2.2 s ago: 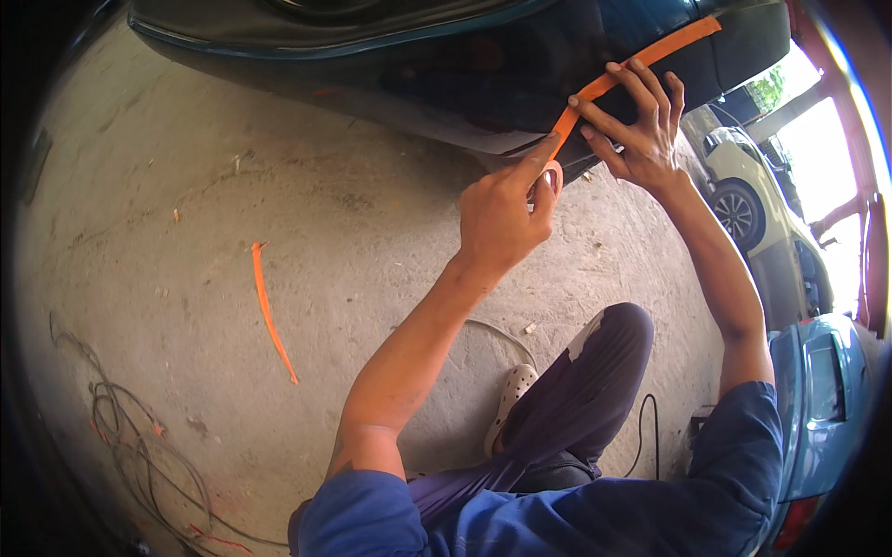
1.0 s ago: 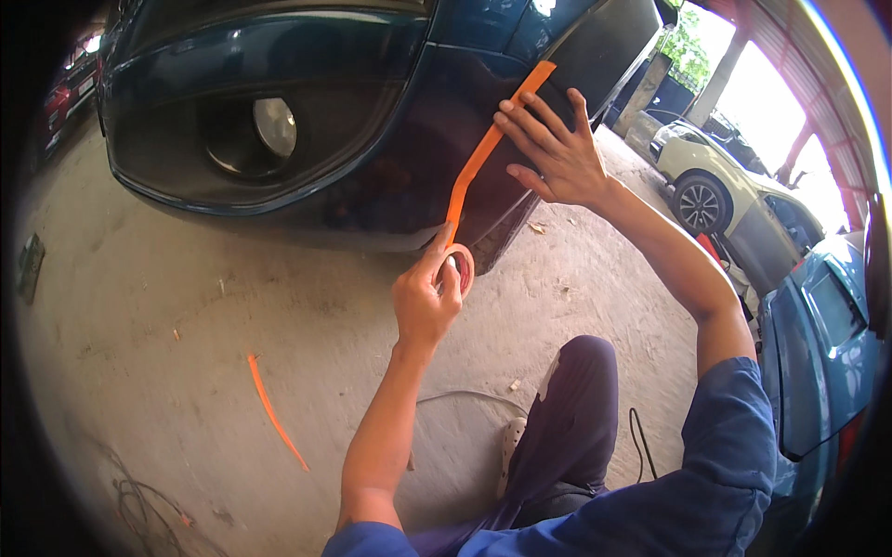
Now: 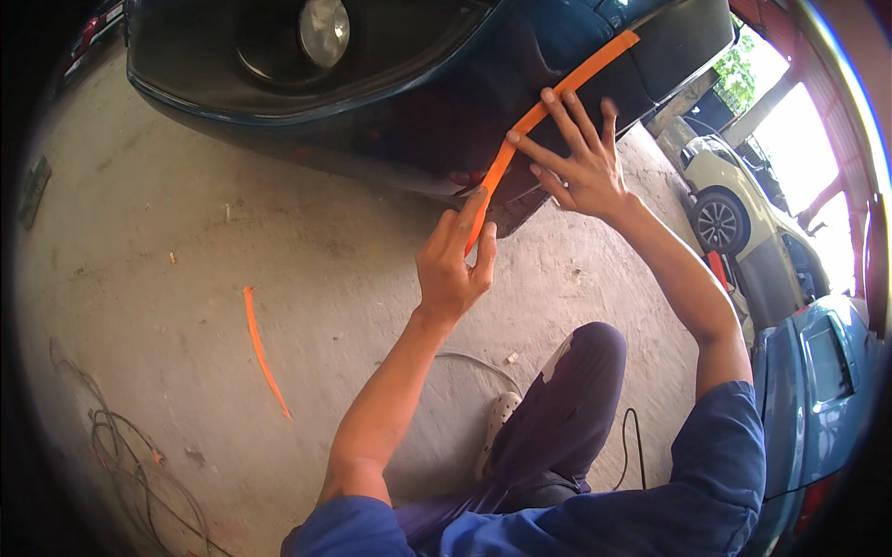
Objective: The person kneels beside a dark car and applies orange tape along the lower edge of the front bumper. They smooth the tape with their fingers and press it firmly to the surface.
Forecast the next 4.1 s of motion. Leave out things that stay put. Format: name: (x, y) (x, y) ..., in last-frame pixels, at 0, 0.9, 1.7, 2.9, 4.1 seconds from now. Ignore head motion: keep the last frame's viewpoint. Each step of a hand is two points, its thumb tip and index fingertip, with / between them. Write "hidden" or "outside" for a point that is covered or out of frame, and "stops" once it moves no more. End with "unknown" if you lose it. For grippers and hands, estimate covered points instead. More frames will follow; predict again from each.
roll of orange tape: (472, 234) (486, 231) (495, 227) (497, 233) (515, 231)
left hand: (484, 226)/(480, 189) (496, 216)/(494, 193) (502, 219)/(499, 190) (502, 223)/(495, 189) (496, 183)/(515, 187)
right hand: (532, 166)/(506, 140) (532, 161)/(506, 149) (525, 168)/(504, 156) (504, 172)/(502, 154) (502, 177)/(505, 153)

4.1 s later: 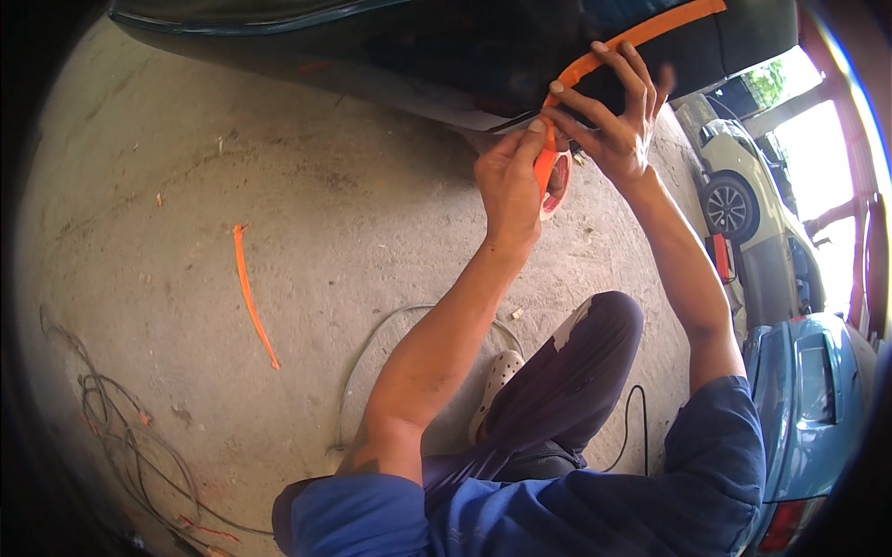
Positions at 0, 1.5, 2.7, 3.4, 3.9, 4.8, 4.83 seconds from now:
roll of orange tape: (551, 182) (452, 130) (448, 135) (450, 134) (445, 131) (452, 136) (453, 135)
left hand: (536, 124)/(556, 133) (502, 112)/(483, 86) (492, 118)/(477, 91) (490, 121)/(478, 97) (494, 114)/(475, 88) (490, 117)/(479, 98) (490, 117)/(480, 97)
right hand: (541, 119)/(550, 92) (537, 113)/(513, 112) (539, 116)/(515, 114) (536, 114)/(516, 114) (536, 113)/(517, 116) (507, 162)/(529, 122) (502, 165)/(523, 115)

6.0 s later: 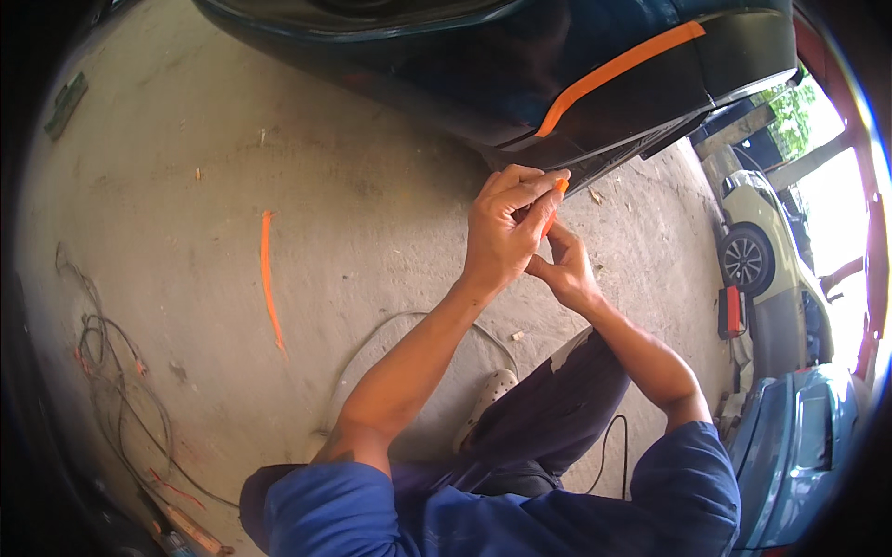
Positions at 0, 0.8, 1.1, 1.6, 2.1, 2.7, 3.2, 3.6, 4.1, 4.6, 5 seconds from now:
roll of orange tape: (544, 219) (518, 193) (513, 171) (517, 165) (523, 170) (552, 184) (597, 147) (588, 141) (587, 144) (585, 145) (575, 154)
left hand: (554, 192)/(559, 173) (477, 186)/(477, 180) (468, 151)/(468, 145) (466, 139)/(475, 129) (470, 151)/(477, 139) (493, 160)/(493, 150) (507, 158)/(507, 150) (503, 152)/(502, 146) (501, 150)/(502, 143) (499, 148)/(501, 142) (491, 147)/(494, 140)
right hand: (510, 261)/(511, 225) (517, 215)/(511, 195) (507, 192)/(497, 162) (507, 175)/(495, 150) (514, 177)/(501, 154) (534, 185)/(528, 161) (562, 170)/(553, 143) (556, 142)/(566, 137) (550, 141)/(561, 134) (550, 142)/(560, 135) (543, 152)/(552, 144)

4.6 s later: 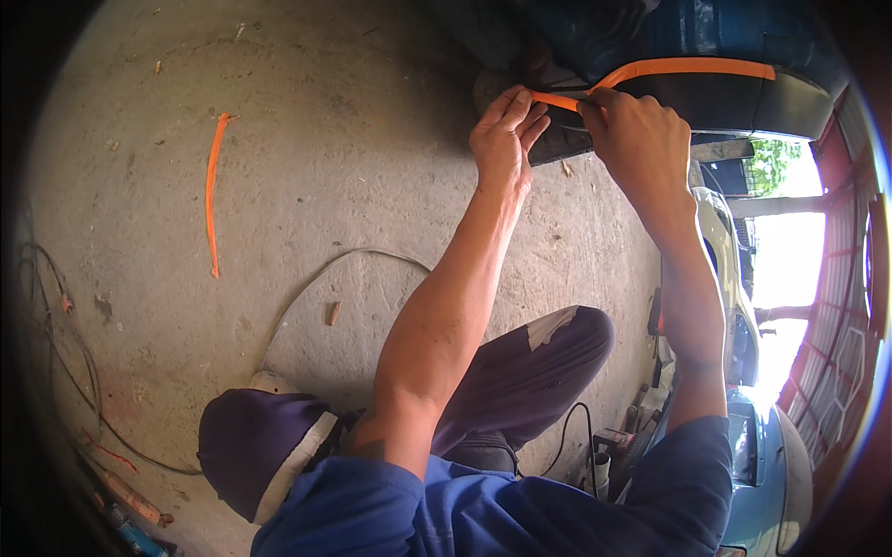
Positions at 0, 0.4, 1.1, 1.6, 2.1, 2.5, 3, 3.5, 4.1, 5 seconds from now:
roll of orange tape: (622, 120) (608, 124) (599, 130) (596, 131) (597, 132) (595, 133) (595, 133) (595, 133) (594, 135) (606, 122)
left hand: (523, 93)/(521, 87) (515, 88)/(514, 83) (523, 85)/(521, 78) (523, 85)/(520, 78) (524, 83)/(520, 77) (520, 84)/(520, 77) (520, 84)/(520, 76) (522, 83)/(520, 77) (516, 79)/(505, 80) (522, 82)/(518, 84)
right hand: (588, 104)/(597, 101) (577, 111)/(585, 106) (577, 119)/(584, 115) (579, 121)/(587, 123) (576, 122)/(585, 123) (576, 121)/(586, 125) (571, 125)/(580, 125) (572, 125)/(582, 124) (575, 124)/(583, 124) (583, 106)/(594, 104)

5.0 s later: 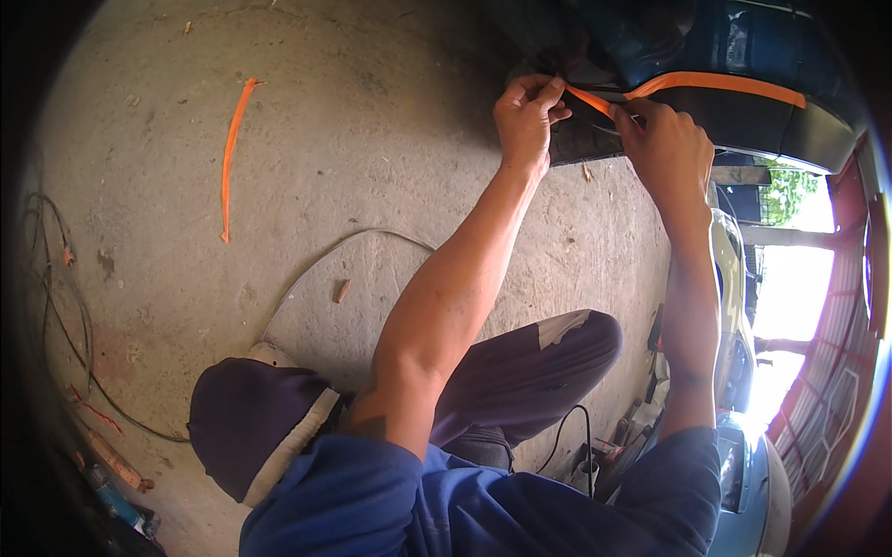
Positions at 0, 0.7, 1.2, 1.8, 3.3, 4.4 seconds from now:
roll of orange tape: (638, 128) (636, 129) (640, 124) (643, 124) (650, 134) (650, 112)
left hand: (560, 78)/(555, 80) (558, 78)/(550, 81) (566, 87)/(551, 84) (557, 86)/(545, 83) (560, 106)/(560, 96) (562, 86)/(561, 82)

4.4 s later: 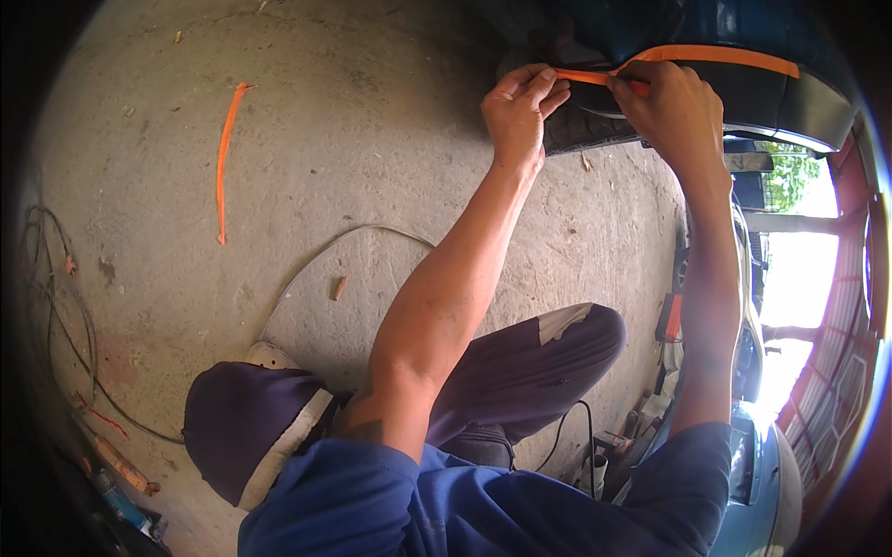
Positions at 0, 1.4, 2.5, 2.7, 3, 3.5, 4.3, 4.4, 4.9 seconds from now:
roll of orange tape: (641, 92) (652, 118) (654, 118) (654, 116) (653, 113) (655, 114) (651, 119) (648, 121) (627, 138)
left hand: (548, 70)/(548, 67) (554, 82)/(550, 74) (558, 84)/(550, 78) (562, 86)/(550, 75) (562, 86)/(550, 76) (562, 87)/(549, 76) (567, 84)/(547, 75) (565, 88)/(550, 78) (575, 84)/(585, 74)
right hand: (611, 80)/(626, 79) (615, 100)/(629, 102) (619, 95)/(631, 97) (616, 93)/(630, 96) (615, 91)/(632, 95) (616, 90)/(631, 95) (615, 98)/(627, 99) (615, 99)/(624, 101) (600, 116)/(608, 114)

